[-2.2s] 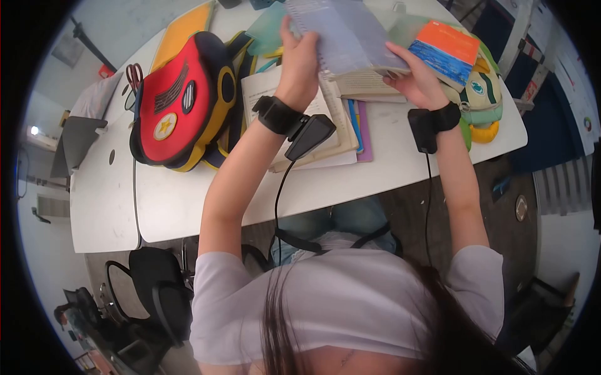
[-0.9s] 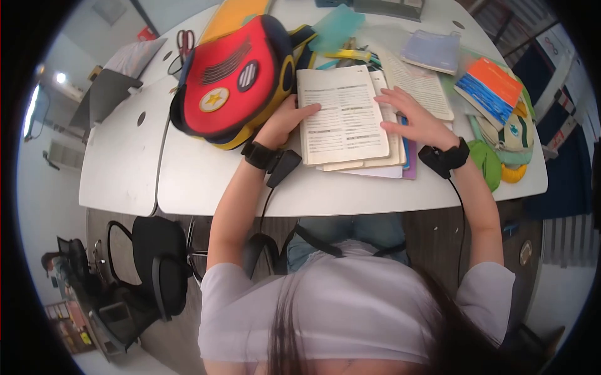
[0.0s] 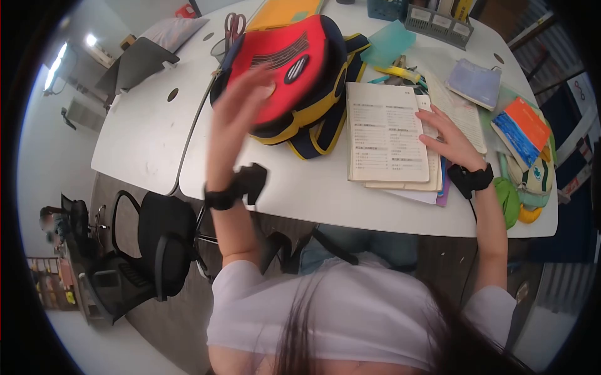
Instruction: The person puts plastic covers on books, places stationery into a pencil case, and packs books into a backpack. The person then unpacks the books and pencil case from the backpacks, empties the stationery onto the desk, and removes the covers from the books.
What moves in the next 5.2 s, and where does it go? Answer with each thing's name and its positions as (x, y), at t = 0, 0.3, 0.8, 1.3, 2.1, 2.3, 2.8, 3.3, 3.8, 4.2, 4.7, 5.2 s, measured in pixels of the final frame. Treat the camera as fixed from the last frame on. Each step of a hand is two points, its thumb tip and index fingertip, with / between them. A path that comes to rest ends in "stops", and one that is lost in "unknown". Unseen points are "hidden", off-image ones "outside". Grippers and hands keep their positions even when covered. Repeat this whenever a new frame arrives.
red and yellow backpack: (285, 77) (286, 78) (299, 54) (295, 50) (293, 56) (278, 63) stops
black mesh pen holder: (222, 53) (222, 53) (222, 53) (227, 56) (219, 103) (230, 121) (243, 120) (247, 123) (246, 125) (250, 124) (223, 104) (225, 85)
red-handled scissors: (234, 31) (234, 31) (234, 31) (234, 31) (216, 71) (231, 85) (235, 94) (243, 85) (241, 73) (243, 71) (283, 36) (255, 174)
bunch of pens and pencils: hidden hidden hidden hidden hidden hidden hidden hidden hidden hidden (270, 78) (313, 135)
left hand: (266, 92)/(264, 67) (232, 95)/(230, 95) (253, 75)/(249, 61) (225, 54)/(213, 46) (223, 96)/(206, 104) (232, 117)/(214, 121) (249, 125)/(229, 121) (253, 117)/(227, 97) (256, 120)/(236, 98) (254, 120)/(239, 113) (230, 98)/(214, 101) (228, 85)/(212, 73)
right hand: (423, 138)/(420, 117) (356, 80)/(366, 82) (334, 56)/(348, 40) (332, 58)/(346, 40) (338, 61)/(357, 34) (311, 68)/(310, 41) (236, 91)/(228, 72) (235, 110)/(237, 89) (227, 96)/(231, 83) (227, 82)/(227, 75) (253, 24)/(250, 26) (269, 159)/(264, 155)

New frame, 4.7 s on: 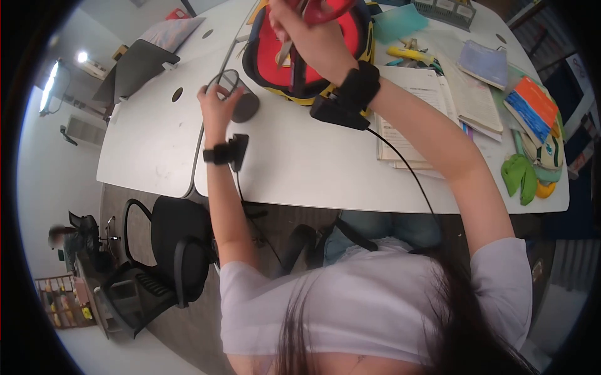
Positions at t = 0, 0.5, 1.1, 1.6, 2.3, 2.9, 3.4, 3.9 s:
red and yellow backpack: (302, 52) (302, 52) (302, 52) (302, 52) (302, 52) (311, 69) (318, 52) (318, 54)
black mesh pen holder: (236, 97) (236, 77) stops
red-handled scissors: (312, 17) (278, 165) (268, 136) (270, 135) (262, 129) (242, 139) stops
bunch of pens and pencils: (293, 62) (336, 121) (274, 129) (298, 128) (301, 115) (320, 103) (339, 93) (339, 93)
black marker: hidden hidden hidden (314, 138) (342, 133) stops
left hand: (243, 89)/(226, 94) (239, 77)/(221, 66) (273, 153)/(274, 116) (275, 150)/(269, 117) (265, 142)/(252, 118) (315, 101)/(320, 80) (319, 91)/(321, 76) (336, 79)/(340, 68)
right hand: (278, 4)/(273, 7) (293, 148)/(287, 144) (288, 138)/(279, 125) (327, 140)/(309, 118) (326, 124)/(323, 108) (365, 104)/(357, 83) (383, 147)/(372, 133) (423, 111)/(413, 99)

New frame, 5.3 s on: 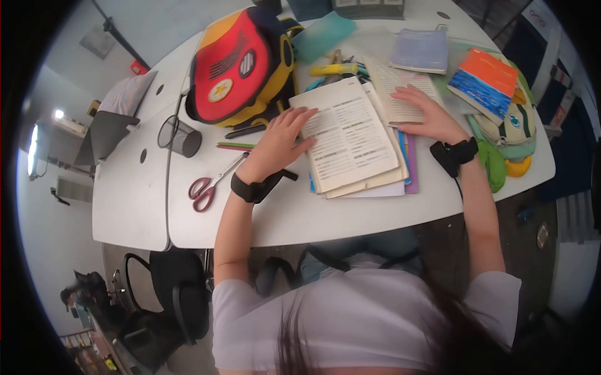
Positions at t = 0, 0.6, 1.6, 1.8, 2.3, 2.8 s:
left hand: (308, 136)/(311, 114) (310, 134)/(304, 111) (319, 135)/(301, 107) (314, 146)/(300, 105) (344, 191)/(354, 143) (341, 150)/(341, 128)
right hand: (404, 128)/(396, 98) (415, 128)/(400, 98) (414, 135)/(400, 106) (416, 136)/(401, 103) (409, 132)/(395, 105) (391, 123)/(388, 104)

